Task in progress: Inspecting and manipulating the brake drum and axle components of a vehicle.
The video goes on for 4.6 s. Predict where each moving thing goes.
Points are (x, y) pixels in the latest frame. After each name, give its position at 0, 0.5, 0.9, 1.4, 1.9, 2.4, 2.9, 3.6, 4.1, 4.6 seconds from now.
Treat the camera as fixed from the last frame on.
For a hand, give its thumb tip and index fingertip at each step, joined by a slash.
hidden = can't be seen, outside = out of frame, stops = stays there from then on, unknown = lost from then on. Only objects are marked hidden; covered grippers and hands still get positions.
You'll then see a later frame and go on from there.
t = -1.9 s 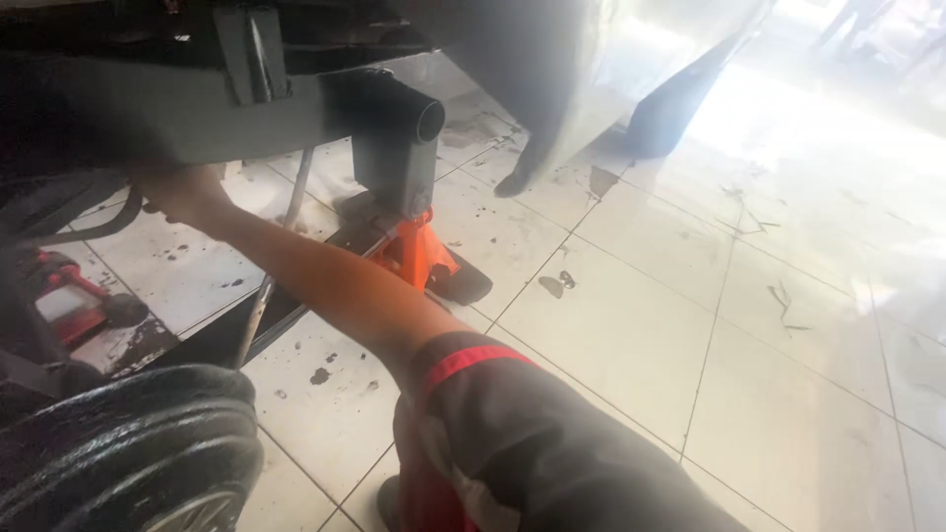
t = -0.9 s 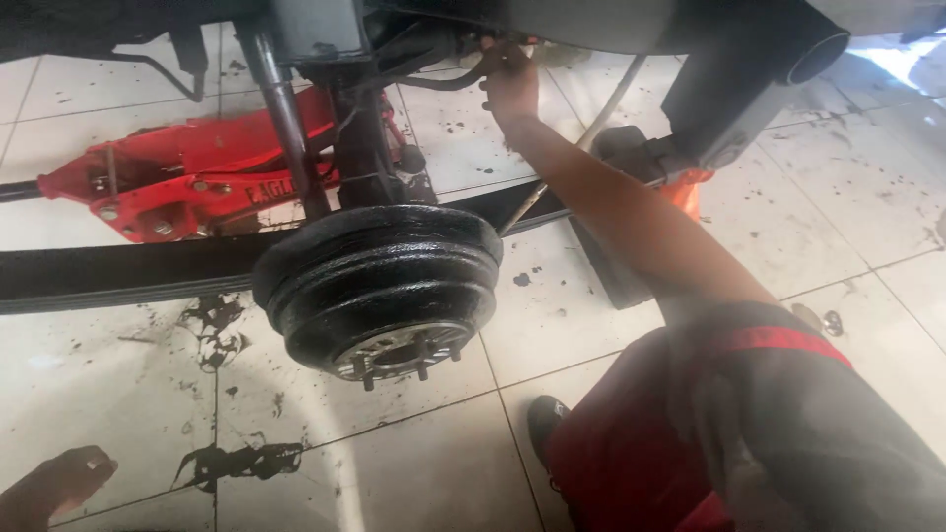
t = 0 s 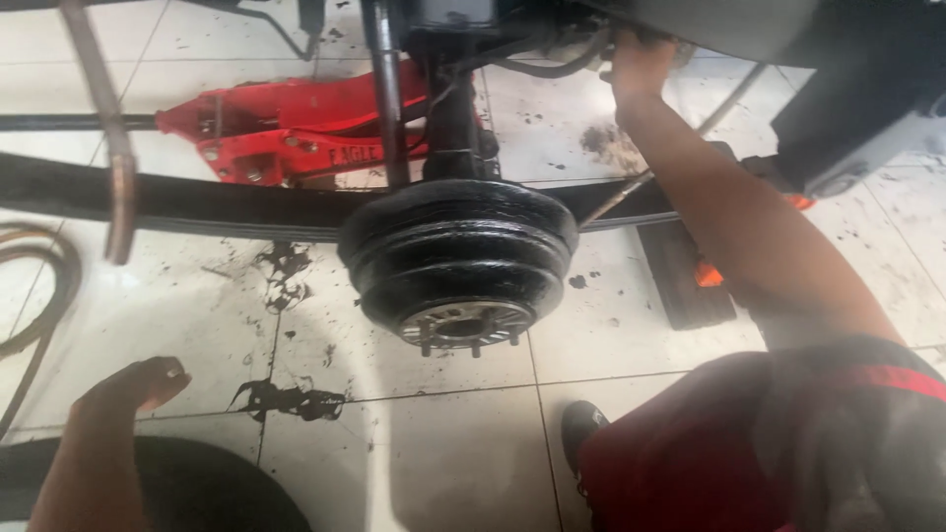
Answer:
left hand: (185, 377)/(175, 376) (189, 380)/(180, 379) (191, 380)/(183, 377) (192, 378)/(185, 376) (188, 383)/(177, 384) (188, 383)/(179, 382) (190, 381)/(182, 378) (179, 409)/(170, 404) (174, 390)/(161, 385) (243, 506)/(241, 470)
right hand: (623, 31)/(637, 22) (618, 38)/(630, 32) (658, 40)/(673, 20) (636, 42)/(658, 43) (618, 41)/(617, 42) (616, 38)/(616, 40) (621, 47)/(623, 55) (602, 245)/(629, 243) (610, 263)/(627, 250) (614, 250)/(632, 243)

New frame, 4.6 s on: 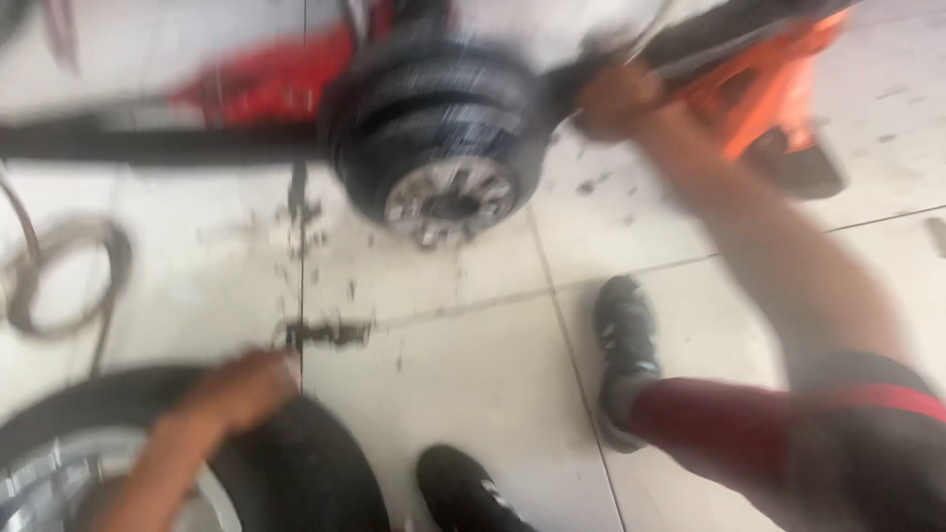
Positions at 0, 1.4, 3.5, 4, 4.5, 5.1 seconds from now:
left hand: (292, 383)/(290, 362) (557, 250)/(556, 253) unknown
right hand: (585, 126)/(604, 117) (559, 133)/(567, 118) (578, 161)/(577, 142) (572, 165)/(560, 127) (538, 153)/(528, 110) (535, 137)/(526, 101)

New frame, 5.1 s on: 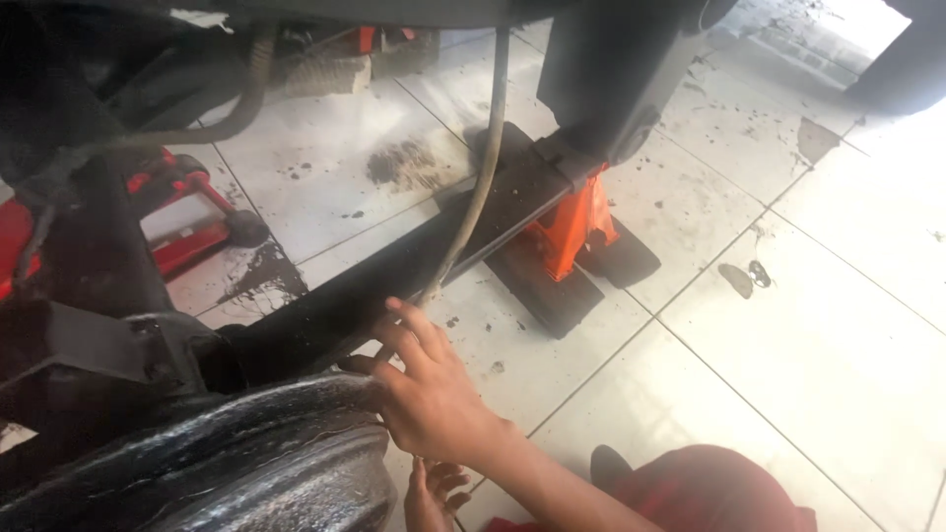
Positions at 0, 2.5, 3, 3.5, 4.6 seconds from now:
black brake drum: (222, 476) (222, 476) (222, 476) (222, 476) (253, 526)
right hand: (385, 400)/(356, 365) (378, 409)/(362, 369) (405, 398)/(373, 360) (408, 388)/(373, 347) (487, 498)/(456, 460)

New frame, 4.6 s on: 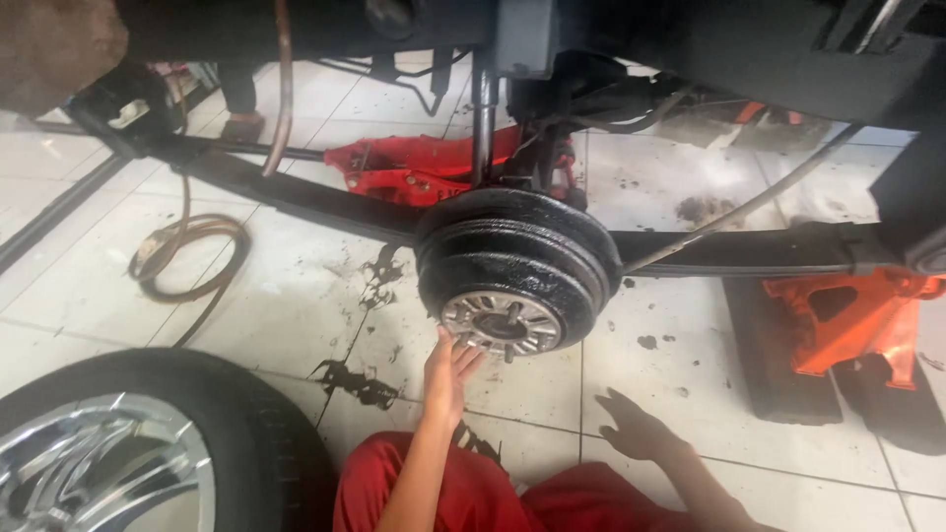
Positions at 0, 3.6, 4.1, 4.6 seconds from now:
black brake drum: (514, 272) (617, 263) (612, 258) (594, 257)
right hand: (608, 436)/(602, 397) (575, 339)/(553, 355) stops

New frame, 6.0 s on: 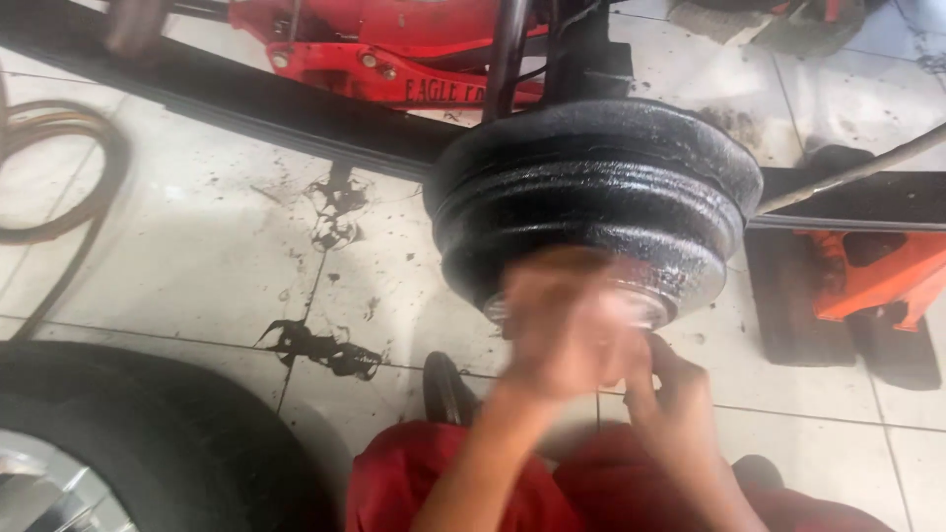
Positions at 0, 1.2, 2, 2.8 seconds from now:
left hand: (628, 319)/(636, 282) (514, 240)/(511, 204) (507, 241)/(509, 203) (516, 226)/(498, 170)
right hand: (633, 351)/(623, 342) (629, 335)/(611, 353) (631, 336)/(617, 359) (619, 324)/(604, 345)

